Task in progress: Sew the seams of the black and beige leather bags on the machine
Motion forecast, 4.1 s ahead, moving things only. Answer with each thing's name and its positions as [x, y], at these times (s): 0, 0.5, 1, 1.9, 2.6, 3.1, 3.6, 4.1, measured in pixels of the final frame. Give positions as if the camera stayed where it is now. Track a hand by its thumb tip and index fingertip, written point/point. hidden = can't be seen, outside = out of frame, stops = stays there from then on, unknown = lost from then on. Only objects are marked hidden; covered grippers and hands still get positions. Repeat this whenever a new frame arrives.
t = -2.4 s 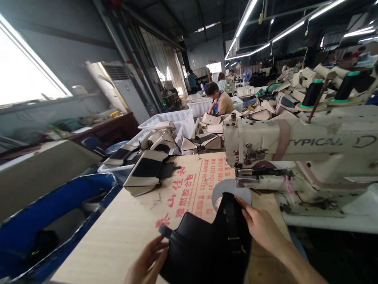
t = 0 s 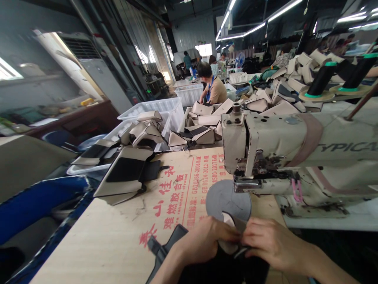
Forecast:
black and beige leather bag with buckle strap: [216, 262] [222, 265] [227, 268] [228, 265] [236, 254] [234, 254] [230, 252] [226, 266]
left hand: [221, 245]/[249, 249] [225, 214]/[232, 219] [228, 224]/[225, 237] [221, 225]/[233, 209] [235, 218]/[239, 210] [236, 215]/[240, 210] [233, 210]/[235, 213] [217, 224]/[229, 205]
right hand: [247, 257]/[243, 252] [254, 271]/[245, 262] unknown

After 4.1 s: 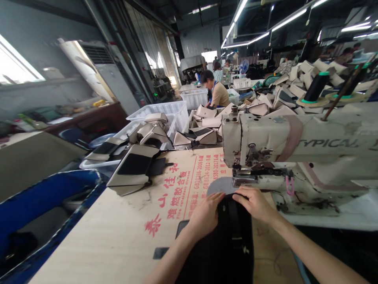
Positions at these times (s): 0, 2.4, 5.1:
black and beige leather bag with buckle strap: [221, 243] [191, 171] [193, 177]
right hand: [234, 196]/[234, 201] [235, 177]/[230, 179] unknown

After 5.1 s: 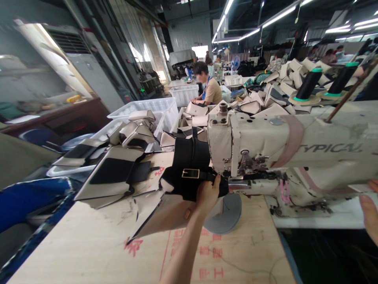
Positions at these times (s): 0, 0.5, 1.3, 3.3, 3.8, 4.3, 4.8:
black and beige leather bag with buckle strap: [179, 188] [180, 188] [178, 192] [172, 189] [122, 189] [125, 240] [148, 248]
left hand: [218, 177]/[218, 185] [219, 177]/[219, 185] [219, 179]/[220, 185] [221, 193]/[215, 183] [179, 196]/[176, 187] [173, 223]/[177, 210] [153, 238]/[164, 223]

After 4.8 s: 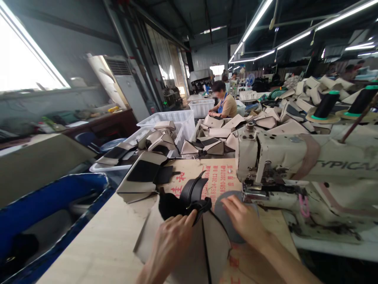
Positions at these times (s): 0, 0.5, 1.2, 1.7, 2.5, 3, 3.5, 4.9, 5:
black and beige leather bag with buckle strap: [186, 229] [203, 192] [202, 191] [196, 223] [223, 258] hidden hidden [255, 262] [258, 262]
left hand: [190, 221]/[197, 212] [217, 195]/[219, 195] [217, 196]/[217, 200] outside/[202, 279] [206, 244]/[212, 230] [241, 197]/[241, 194] [230, 210]/[232, 203] [243, 219]/[248, 209] [241, 219]/[250, 214]
right hand: [228, 209]/[223, 201] [243, 187]/[243, 187] [243, 192]/[242, 193] [188, 233]/[185, 211] [250, 265]/[233, 238] unknown

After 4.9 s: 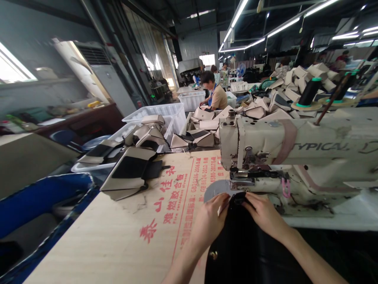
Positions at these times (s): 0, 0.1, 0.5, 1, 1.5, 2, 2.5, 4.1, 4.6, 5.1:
black and beige leather bag with buckle strap: [236, 245] [239, 245] [238, 251] [238, 249] [241, 253] [240, 260] [236, 257] [211, 212] [196, 214] [196, 210]
left hand: [226, 207]/[231, 197] [223, 207]/[233, 202] [226, 225]/[233, 216] [228, 224]/[233, 217] [233, 208]/[226, 222] [225, 215]/[225, 210] [220, 215]/[227, 213] unknown
right hand: [244, 203]/[238, 197] [245, 205]/[236, 200] [244, 217]/[233, 212] [245, 217]/[236, 213] [244, 219]/[241, 222] [243, 215]/[231, 212] [237, 213]/[228, 210] [230, 182]/[226, 183] [231, 185]/[230, 185] [230, 182]/[226, 183]

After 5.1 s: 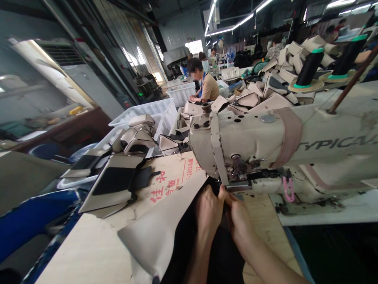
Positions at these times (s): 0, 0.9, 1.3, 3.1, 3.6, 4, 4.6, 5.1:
black and beige leather bag with buckle strap: [183, 237] [184, 233] [186, 234] [192, 225] [145, 259] [150, 252] stops
left hand: [222, 187]/[216, 192] [221, 185]/[217, 197] [220, 185]/[216, 197] [218, 208]/[215, 196] outside/[191, 282] [223, 193]/[224, 190] [237, 275]/[249, 259] [257, 265]/[261, 262]

